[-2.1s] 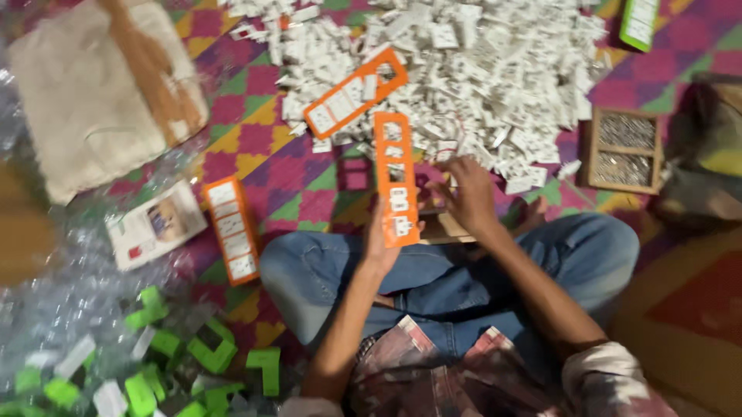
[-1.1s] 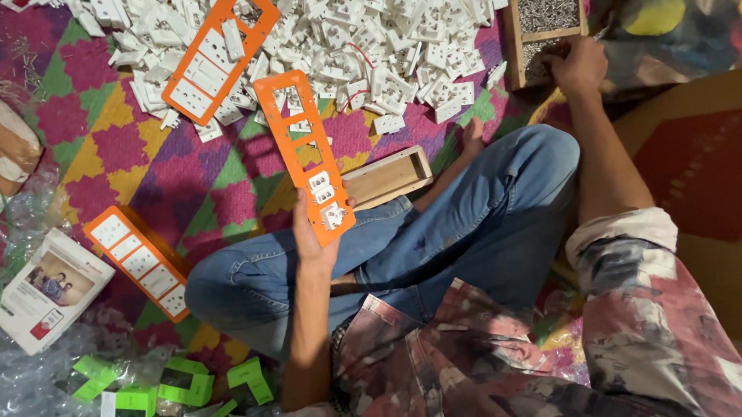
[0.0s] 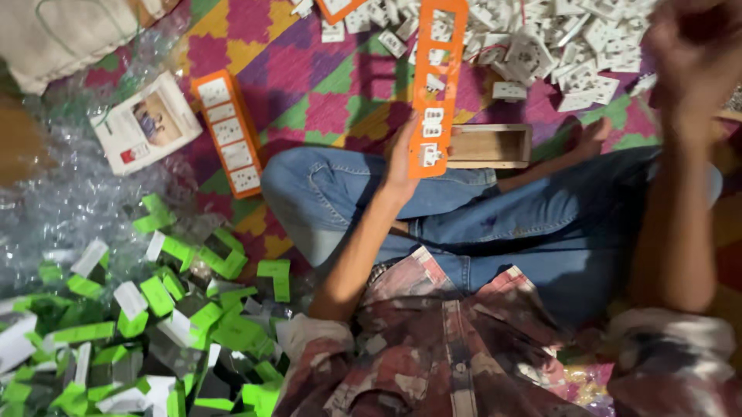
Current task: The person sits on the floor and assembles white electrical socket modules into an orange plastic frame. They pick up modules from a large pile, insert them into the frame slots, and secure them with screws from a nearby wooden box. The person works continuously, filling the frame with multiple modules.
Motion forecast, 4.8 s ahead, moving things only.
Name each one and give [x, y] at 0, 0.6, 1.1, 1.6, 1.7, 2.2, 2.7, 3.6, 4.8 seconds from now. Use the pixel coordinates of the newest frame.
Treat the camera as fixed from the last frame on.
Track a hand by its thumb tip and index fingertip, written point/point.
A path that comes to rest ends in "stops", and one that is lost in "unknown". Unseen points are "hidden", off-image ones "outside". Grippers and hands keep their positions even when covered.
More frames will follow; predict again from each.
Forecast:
orange plastic socket frame: [437, 83] [447, 91] [452, 92] [451, 92] [447, 92] [441, 91] [441, 91] [424, 88] [427, 90]
left hand: [413, 116]/[443, 112] [422, 119]/[444, 119] [425, 121]/[448, 123] [423, 122]/[447, 124] [420, 120]/[445, 122] [410, 117]/[443, 116] [408, 117]/[442, 117] [395, 113]/[432, 107] [395, 107]/[434, 103]

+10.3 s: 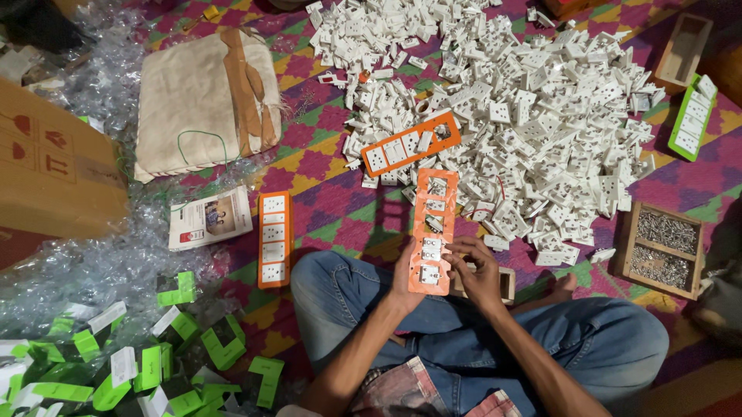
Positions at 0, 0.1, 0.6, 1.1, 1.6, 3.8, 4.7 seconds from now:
orange plastic socket frame: [432, 232] [432, 232] [434, 232] [434, 233] [432, 234] [469, 258] [450, 249]
left hand: [411, 239]/[440, 240] [411, 239]/[439, 240] [413, 241]/[439, 241] [413, 241]/[441, 242] [412, 241]/[439, 242] [456, 288]/[445, 246] [443, 283]/[429, 239]
right hand: [448, 256]/[446, 248] [448, 256]/[447, 248] [446, 258]/[446, 243] [448, 259]/[447, 248] [448, 259]/[448, 250] [566, 213]/[564, 212] [455, 277]/[452, 269]

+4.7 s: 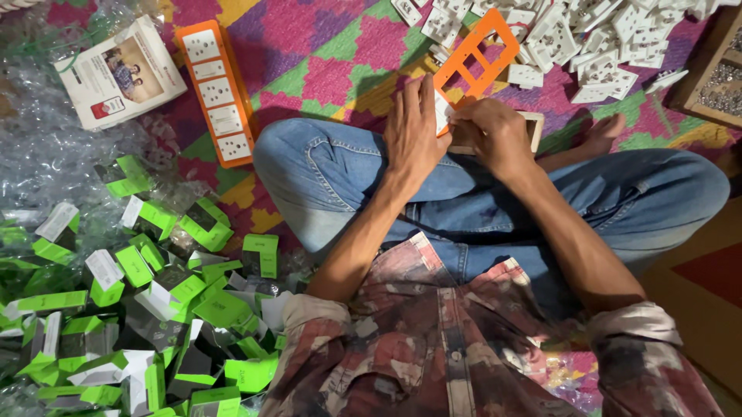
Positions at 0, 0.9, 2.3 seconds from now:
right hand: [461, 125]/[458, 115] [449, 125]/[448, 118] [450, 115]/[455, 95]

